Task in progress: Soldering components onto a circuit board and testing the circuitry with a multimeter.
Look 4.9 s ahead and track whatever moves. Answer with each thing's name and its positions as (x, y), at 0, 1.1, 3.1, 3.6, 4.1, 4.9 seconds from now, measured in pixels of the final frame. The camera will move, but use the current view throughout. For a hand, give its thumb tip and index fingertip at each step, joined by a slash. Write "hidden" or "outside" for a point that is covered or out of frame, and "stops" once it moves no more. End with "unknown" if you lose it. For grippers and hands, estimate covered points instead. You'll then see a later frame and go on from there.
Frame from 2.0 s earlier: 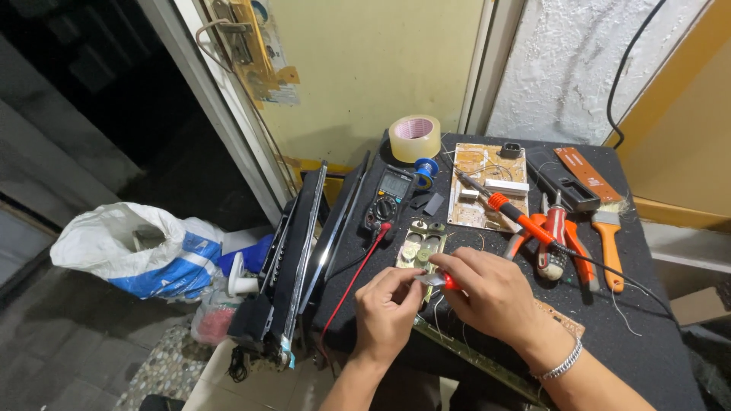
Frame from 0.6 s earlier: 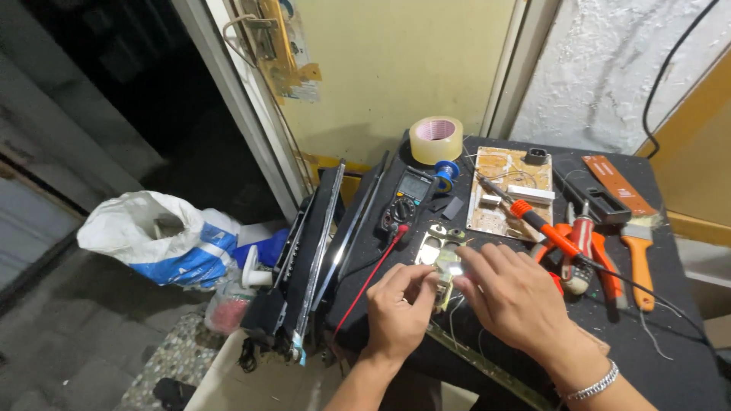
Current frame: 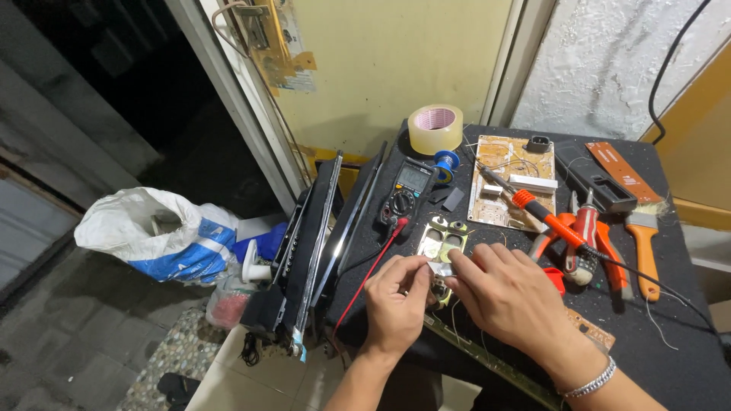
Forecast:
red utility knife: (551, 277) (554, 277) (523, 261) (461, 241) (561, 275) (465, 277)
right hand: (446, 282)/(456, 260) (456, 274)/(461, 247) (459, 277)/(445, 249) outside (463, 286)/(472, 282) (459, 287)/(467, 268)

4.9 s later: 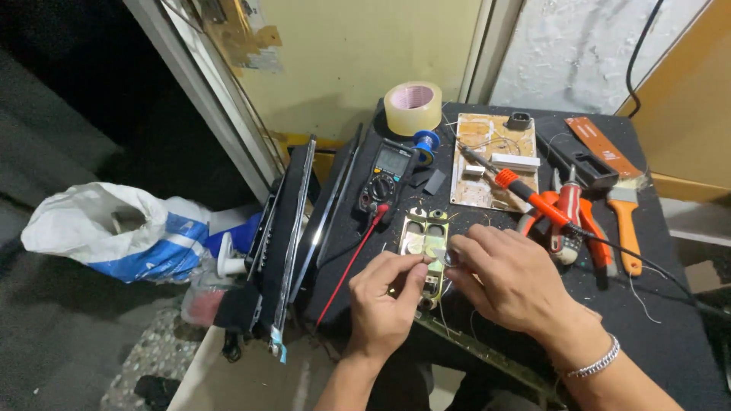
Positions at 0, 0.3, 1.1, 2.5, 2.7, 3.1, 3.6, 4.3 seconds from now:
red utility knife: (453, 258) (471, 257) (484, 251) (473, 261) (474, 260) (475, 260) (567, 264) (479, 268)
left hand: (420, 265)/(426, 260) (415, 263)/(419, 260) (417, 262)/(422, 259) (417, 263)/(421, 258) (416, 263)/(421, 259) (418, 263)/(421, 257) (427, 268)/(429, 263) (430, 275)/(440, 268)
right hand: (447, 269)/(455, 249) (440, 274)/(434, 248) (449, 260)/(446, 236) (441, 273)/(442, 253) (441, 272)/(439, 250) (441, 270)/(437, 248) (453, 255)/(455, 225) (451, 267)/(449, 265)

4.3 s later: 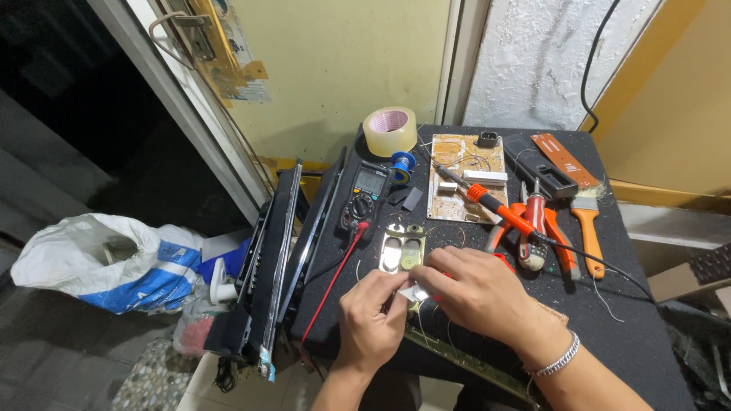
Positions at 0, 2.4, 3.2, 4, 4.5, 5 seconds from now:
red utility knife: (448, 277) (463, 281) hidden (493, 278) (503, 278) (493, 277)
left hand: (402, 286)/(411, 279) (321, 362)/(325, 346) (379, 275)/(382, 269) (377, 279)/(382, 276) stops
right hand: (423, 278)/(420, 276) (437, 278)/(444, 259) (416, 273)/(414, 251) (403, 290)/(394, 268) (407, 278)/(402, 252) (400, 291)/(395, 268)

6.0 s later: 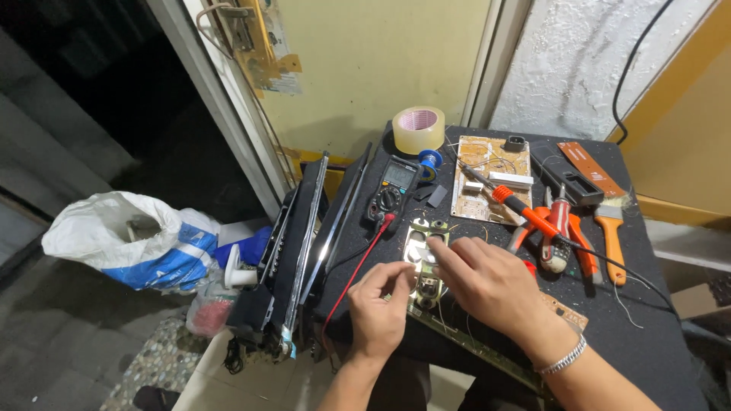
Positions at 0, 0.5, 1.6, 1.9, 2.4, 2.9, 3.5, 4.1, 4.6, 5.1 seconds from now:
red utility knife: (528, 268) (519, 269) (519, 271) (517, 272) (536, 273) (522, 270) (452, 291) (579, 240) (574, 296) (593, 309)
left hand: (405, 272)/(411, 268) (402, 271)/(405, 267) (402, 270)/(408, 268) (400, 271)/(407, 269) (410, 276)/(417, 275) (401, 270)/(410, 269) (419, 284)/(428, 276) (405, 271)/(410, 265) (395, 268)/(398, 262) (382, 269)/(388, 269)
right hand: (436, 268)/(432, 243) (427, 282)/(423, 260) (428, 281)/(425, 258) (425, 285)/(420, 260) (439, 268)/(435, 246) (431, 278)/(427, 255) (444, 281)/(435, 272) (560, 231)/(550, 221) (530, 286)/(542, 258) (571, 209)/(513, 207)

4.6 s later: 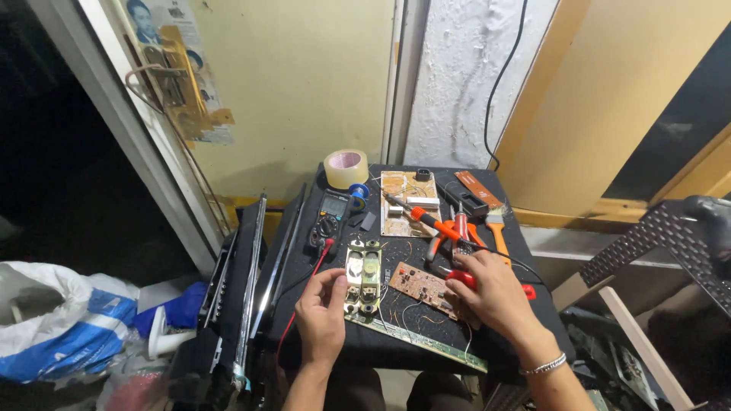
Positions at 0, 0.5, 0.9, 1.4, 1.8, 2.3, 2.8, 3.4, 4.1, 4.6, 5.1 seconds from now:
red utility knife: (480, 282) (494, 289) stops
orange soldering iron: (428, 220) (428, 220) (432, 219) (430, 217) (474, 211) (610, 249) (618, 237) (440, 341) (444, 360) (466, 341) (434, 347)
blue solder spool: (359, 194) (359, 194) (359, 194) (359, 194) (359, 194) (371, 181) (387, 164) (388, 362) (397, 390) (401, 394) (391, 386)
left hand: (341, 279)/(343, 275) (331, 282)/(335, 281) (327, 285)/(332, 287) (324, 275)/(324, 259) (353, 204)/(350, 192) (363, 192)/(361, 190) (396, 164)/(383, 151) (411, 363)/(391, 333) (416, 385)/(398, 345) (421, 394)/(413, 370) (410, 384)/(401, 359)
right hand: (449, 281)/(454, 257) (467, 217)/(428, 221) (477, 222)/(432, 215) (471, 225)/(443, 225) (501, 211)/(493, 217) (628, 265)/(616, 245) (628, 240)/(614, 226) (422, 368)/(434, 346) (424, 392)/(441, 359) (452, 365)/(468, 342) (421, 372)/(432, 348)

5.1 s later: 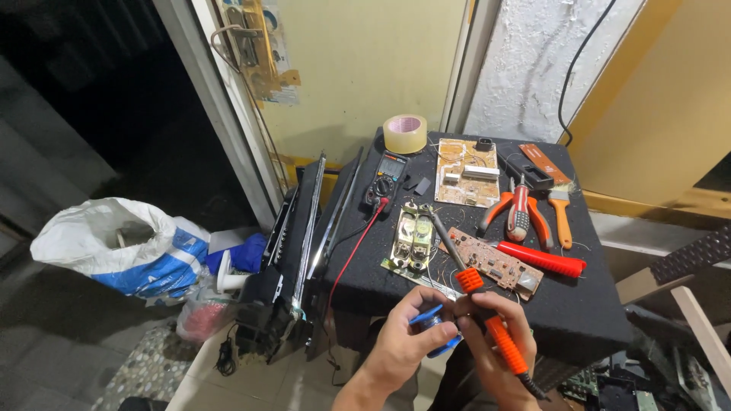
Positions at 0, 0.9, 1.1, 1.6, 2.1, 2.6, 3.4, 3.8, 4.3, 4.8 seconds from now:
orange soldering iron: (481, 299) (533, 273) (593, 269) (631, 193) (508, 193) (499, 198) stops
blue solder spool: (435, 328) (408, 301) (408, 281) (411, 265) (388, 240) (398, 251) stops
left hand: (454, 327)/(447, 306) (425, 308)/(410, 282) (423, 290)/(407, 269) (427, 270)/(410, 251) (399, 227)/(386, 229) (412, 234)/(404, 241) stops
right hand: (465, 320)/(479, 299) (513, 287)/(530, 273) (595, 280)/(598, 262) (625, 184)/(625, 192) (505, 179)/(509, 191) (498, 184)/(499, 196) (499, 186)/(495, 195) stops

